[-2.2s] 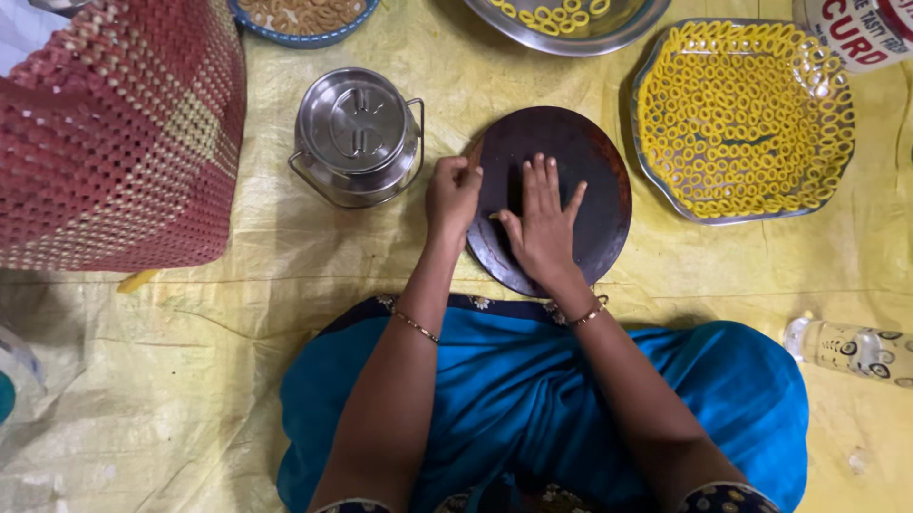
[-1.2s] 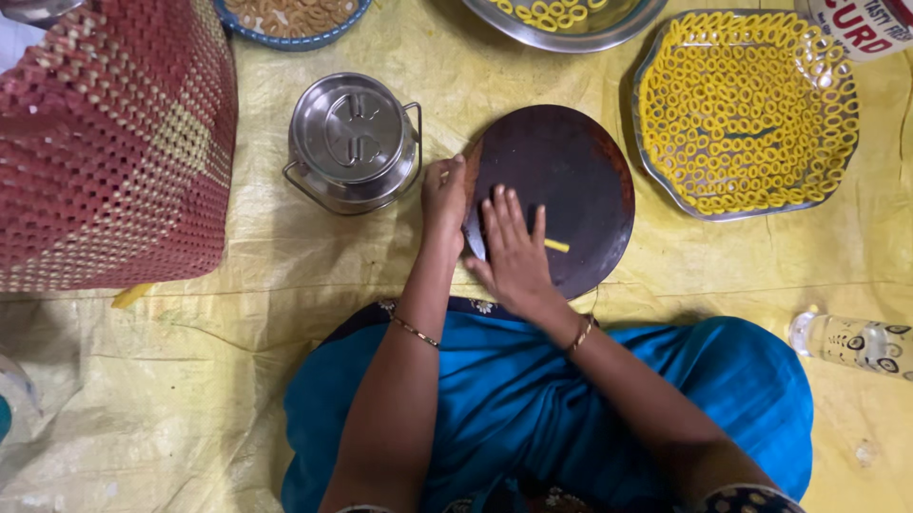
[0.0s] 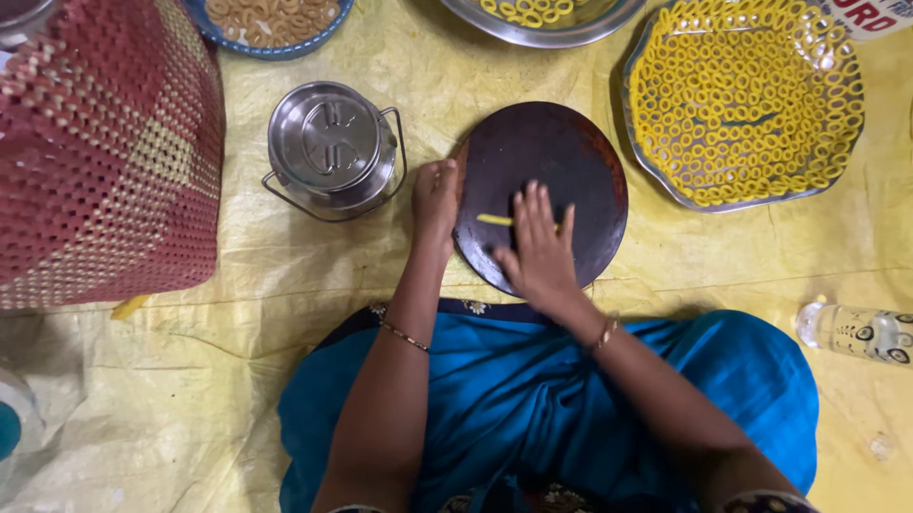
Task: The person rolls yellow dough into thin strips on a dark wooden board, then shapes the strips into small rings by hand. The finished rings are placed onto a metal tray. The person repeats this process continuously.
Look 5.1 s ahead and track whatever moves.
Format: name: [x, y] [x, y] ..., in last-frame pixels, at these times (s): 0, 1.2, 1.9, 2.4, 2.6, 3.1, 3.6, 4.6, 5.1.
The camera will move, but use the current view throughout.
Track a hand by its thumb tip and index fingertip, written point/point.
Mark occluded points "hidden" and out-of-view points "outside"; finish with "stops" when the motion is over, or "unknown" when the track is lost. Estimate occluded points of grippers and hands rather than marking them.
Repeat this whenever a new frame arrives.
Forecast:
yellow dough strip: [509, 221] [529, 205] [531, 201] [538, 210] [538, 169] [539, 204] [525, 182] [547, 197] [547, 207]
right hand: [494, 248]/[522, 194] [534, 206]/[568, 158] [540, 198]/[570, 149] [547, 212]/[576, 165] [564, 132]/[596, 91] [543, 208]/[566, 155] [524, 158]/[550, 113] [492, 165]/[520, 115] [484, 209]/[503, 150]

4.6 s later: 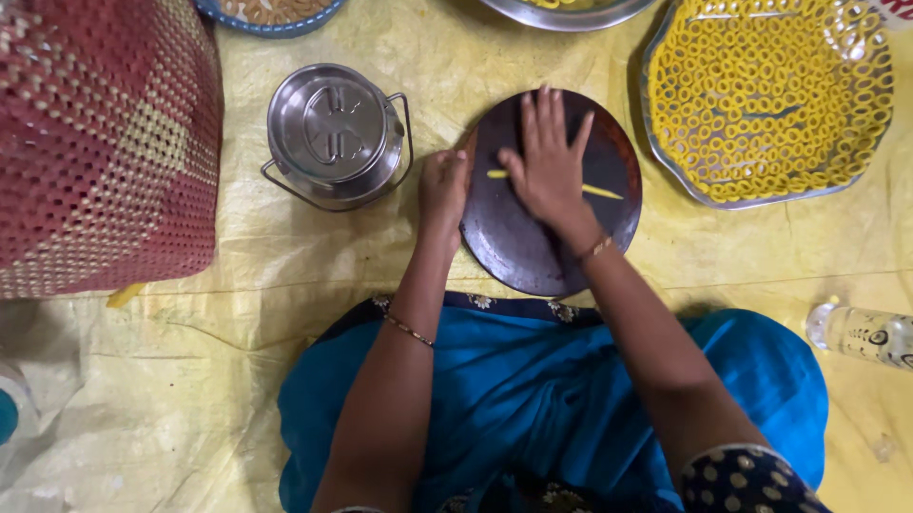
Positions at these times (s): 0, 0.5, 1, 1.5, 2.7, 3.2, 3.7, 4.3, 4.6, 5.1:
yellow dough strip: [556, 182] [556, 193] [571, 187] [559, 198] [545, 202] [543, 166] [546, 201] stops
left hand: [461, 154]/[459, 155] [461, 154]/[459, 156] [458, 152]/[460, 155] [456, 152]/[455, 153] [452, 140]/[456, 142] [449, 141]/[458, 147] [444, 139]/[456, 145] [448, 141]/[460, 163] stops
right hand: [499, 148]/[530, 94] [490, 195]/[512, 133] [475, 146]/[503, 89] [461, 196]/[483, 132] [507, 206]/[532, 148] [541, 116]/[569, 64] [605, 243]/[643, 203] [598, 228]/[608, 198] [597, 232]/[605, 204] [601, 225]/[606, 212]

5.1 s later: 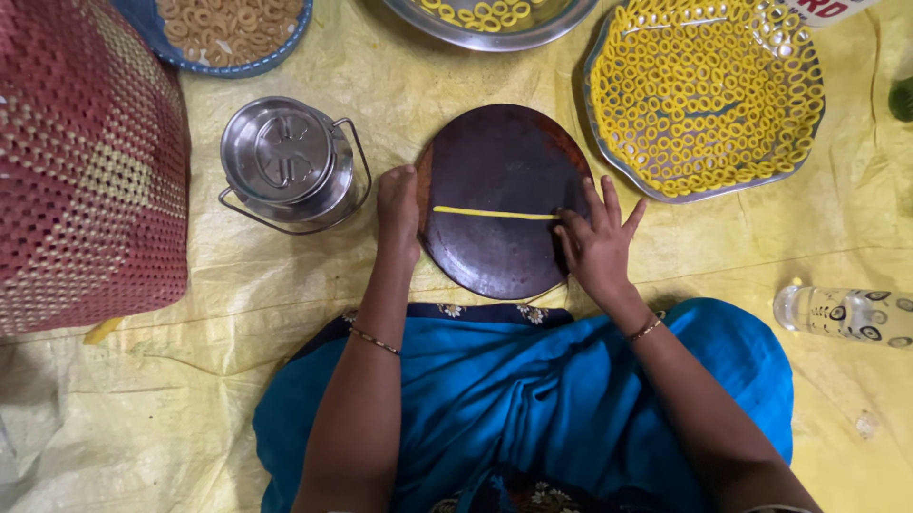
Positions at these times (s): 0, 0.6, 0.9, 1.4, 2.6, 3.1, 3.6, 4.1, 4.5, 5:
yellow dough strip: [502, 214] [502, 212] [501, 213] [500, 217] [505, 193] [502, 228] [496, 197] [496, 197] [494, 211] [497, 174]
right hand: [558, 229]/[561, 216] [560, 227]/[563, 220] [559, 229]/[566, 227] [543, 206]/[566, 159] [520, 146]/[544, 98] [506, 239]/[521, 183] [485, 130]/[525, 61] [515, 118]/[580, 33] [492, 217]/[512, 166] [505, 126]/[530, 84]

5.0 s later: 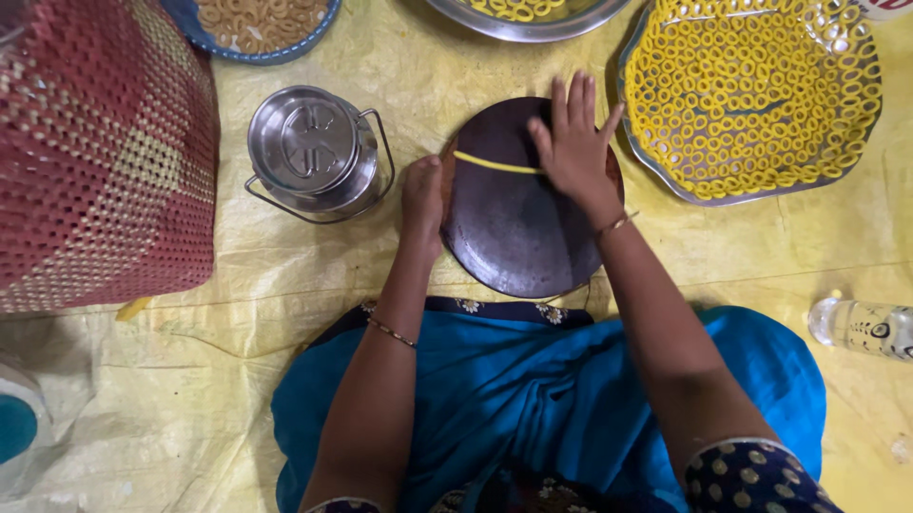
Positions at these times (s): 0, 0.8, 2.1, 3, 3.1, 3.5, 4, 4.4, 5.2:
yellow dough strip: [522, 170] [522, 213] [533, 187] [525, 205] [527, 190] [527, 227] [526, 242] [533, 236] [581, 219]
left hand: [434, 159]/[438, 158] [430, 159]/[434, 158] [446, 148]/[440, 138] [440, 148]/[440, 138] [441, 148]/[440, 137] [452, 153]/[444, 139] [462, 169]/[458, 176] [505, 217]/[504, 189] [582, 228]/[575, 226]
right hand: [532, 120]/[560, 78] [465, 241]/[485, 179] [443, 138]/[464, 83] [471, 176]/[497, 124] [475, 143]/[500, 93] [483, 248]/[487, 190] [606, 245]/[610, 224] [598, 249]/[601, 234] [634, 213]/[638, 202]

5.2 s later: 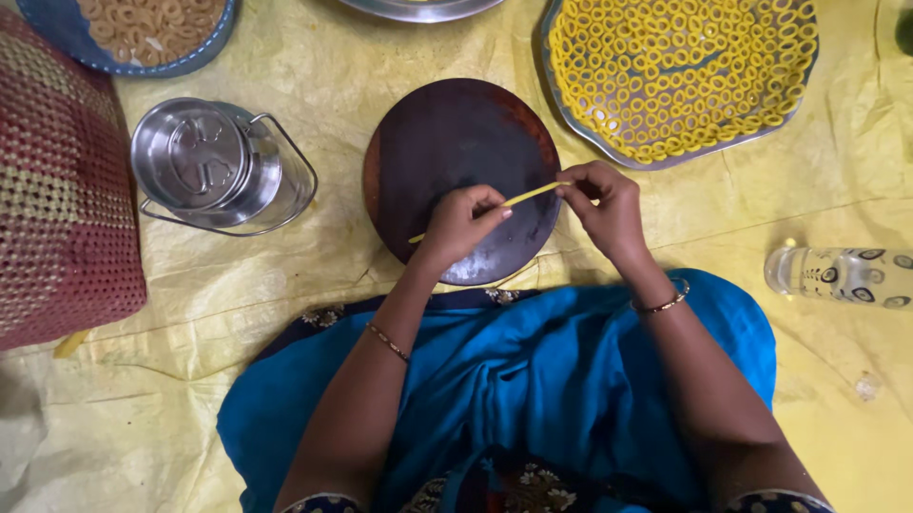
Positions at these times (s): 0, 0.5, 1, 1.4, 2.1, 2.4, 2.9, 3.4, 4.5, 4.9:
yellow dough strip: [511, 201] [510, 186] [507, 201] [509, 209] [483, 235] [484, 236] [479, 201] [483, 217] [467, 236] [461, 243]
small yellow dough ring: hidden hidden hidden hidden [512, 221] [515, 222] [522, 209] [518, 217] [505, 209] [496, 199]
left hand: [509, 212]/[504, 210] [502, 196]/[508, 195] [505, 197]/[510, 196] [508, 206]/[511, 205] [503, 212]/[505, 216] [504, 210]/[505, 217] [497, 197]/[499, 184] [512, 213]/[511, 205] [500, 204]/[507, 209] [489, 196]/[498, 198]
right hand: [559, 189]/[562, 178] [544, 202]/[535, 187] [524, 208]/[536, 171] [520, 209]/[537, 170] [516, 224]/[506, 206] [518, 225]/[512, 213] [527, 211]/[530, 175] [525, 217]/[522, 178] [544, 194]/[546, 164] [534, 203]/[533, 184]

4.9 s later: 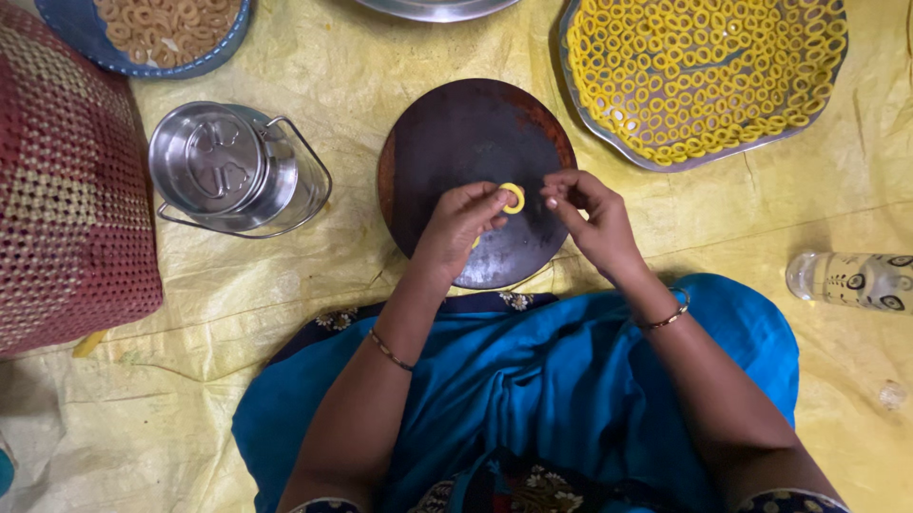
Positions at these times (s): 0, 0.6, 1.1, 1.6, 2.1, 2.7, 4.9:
yellow dough strip: [475, 242] [484, 217] stops
small yellow dough ring: [511, 198] [490, 177] [464, 162] [462, 159] [451, 154] [433, 120] hidden
round steel tray with dough rings: [435, 7] [435, 7] [435, 7] outside outside outside outside
left hand: [504, 195]/[513, 197] [491, 186]/[499, 182] [474, 171]/[466, 165] [465, 165]/[463, 164] [459, 159]/[456, 156] [390, 137]/[427, 123] [456, 142]/[452, 134]
right hand: [550, 203]/[549, 184] [535, 215]/[531, 197] [542, 127]/[539, 119] [504, 7]/outside [426, 98]/[431, 63] [447, 131]/[448, 111] unknown

